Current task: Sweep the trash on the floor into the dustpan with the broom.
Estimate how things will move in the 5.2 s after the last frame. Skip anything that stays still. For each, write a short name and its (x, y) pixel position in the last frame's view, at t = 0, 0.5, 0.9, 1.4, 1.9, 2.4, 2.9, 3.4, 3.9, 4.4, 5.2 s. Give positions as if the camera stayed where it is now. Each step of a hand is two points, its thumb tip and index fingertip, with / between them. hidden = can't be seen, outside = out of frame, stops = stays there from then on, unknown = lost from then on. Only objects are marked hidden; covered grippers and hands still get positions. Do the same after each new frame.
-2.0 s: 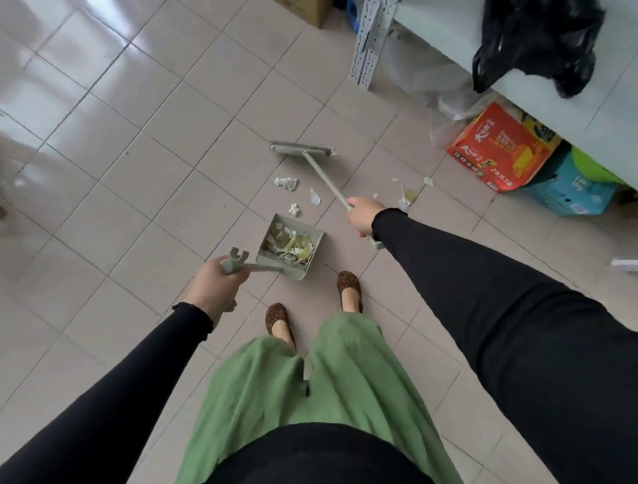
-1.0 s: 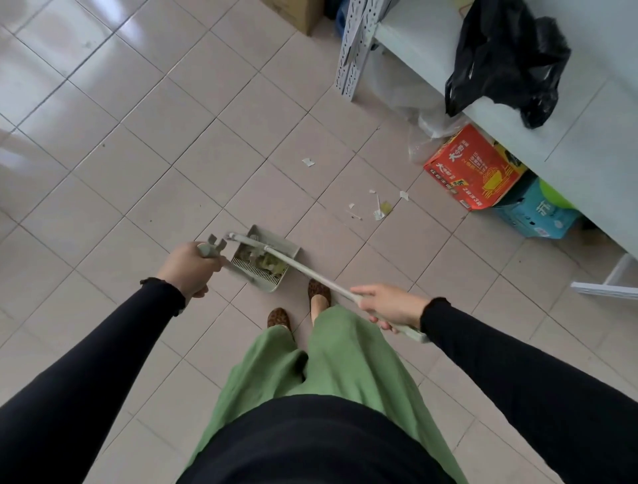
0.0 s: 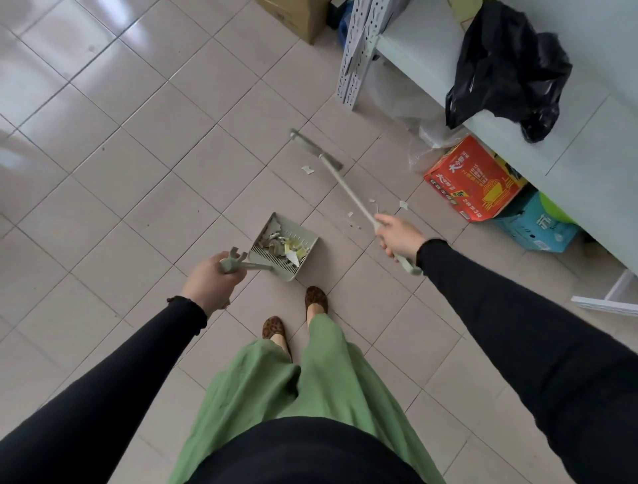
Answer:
grey-green broom: (342, 183) (342, 243) (348, 266) (442, 257) (478, 300) (498, 303) (452, 305) (474, 305) (483, 337) (473, 357) (571, 478)
long-handled grey-green dustpan: (283, 248) (287, 244) (288, 261) (350, 299) (420, 312) (424, 317) (409, 318) (405, 320) (405, 322) (409, 329) (507, 468)
pile of paper scraps: (284, 247) (284, 247) (284, 247) (284, 247) (284, 247) (284, 247) (284, 247) (284, 247) (284, 247) (284, 247) (420, 353)
left hand: (240, 269)/(244, 265) (249, 256)/(251, 257) (253, 278)/(257, 276) (316, 311)/(317, 309) (392, 321)/(396, 322) (394, 329)/(392, 327) (375, 325)/(373, 320) (368, 337)/(367, 331) (368, 342)/(368, 338) (374, 350)/(373, 344) (482, 483)/(477, 470)
right hand: (383, 231)/(376, 217) (401, 272)/(387, 262) (409, 321)/(397, 298) (478, 321)/(471, 301) (515, 351)/(495, 342) (549, 362)/(529, 340) (502, 344)/(479, 334) (529, 343)/(504, 328) (552, 381)/(523, 359) (541, 405)/(514, 379) outside

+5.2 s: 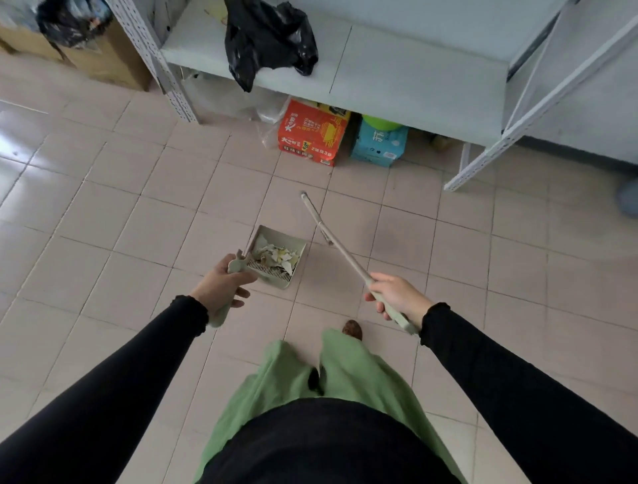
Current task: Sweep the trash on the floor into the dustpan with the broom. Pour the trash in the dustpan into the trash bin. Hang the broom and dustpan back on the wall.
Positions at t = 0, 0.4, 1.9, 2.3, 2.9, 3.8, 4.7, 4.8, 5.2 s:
grey-green broom: (342, 250) (485, 287) outside outside outside outside outside outside outside
long-handled grey-green dustpan: (274, 257) (424, 268) outside outside outside outside outside outside outside
pile of paper scraps: (276, 256) (367, 253) outside outside outside hidden hidden hidden hidden
left hand: (255, 276)/(250, 269) (400, 288)/(389, 275) outside outside outside outside outside outside outside
right hand: (372, 285)/(368, 276) (506, 336)/(489, 329) outside outside outside outside outside outside outside

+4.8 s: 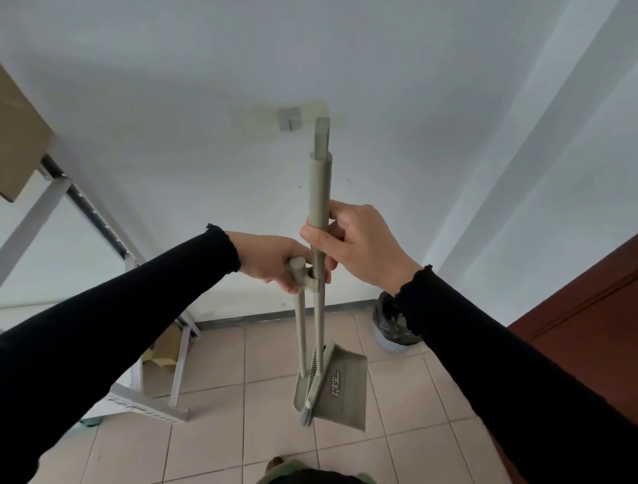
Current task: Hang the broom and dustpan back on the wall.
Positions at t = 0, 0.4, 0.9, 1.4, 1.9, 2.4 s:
grey-green broom: (319, 279) (299, 242) (311, 189) (296, 169) (293, 178) (292, 183)
long-handled grey-green dustpan: (333, 384) (307, 339) (317, 306) (315, 274) (309, 270) (299, 257)
left hand: (297, 288)/(325, 280) (282, 246)/(309, 240) (308, 186)/(280, 151) (309, 191)/(306, 179) (303, 197)/(302, 183) (301, 198)/(300, 184)
right hand: (305, 225)/(319, 235) (301, 272)/(306, 241) (285, 225)/(297, 227) (293, 217)/(293, 208) (288, 217)/(291, 210) (287, 217)/(289, 211)

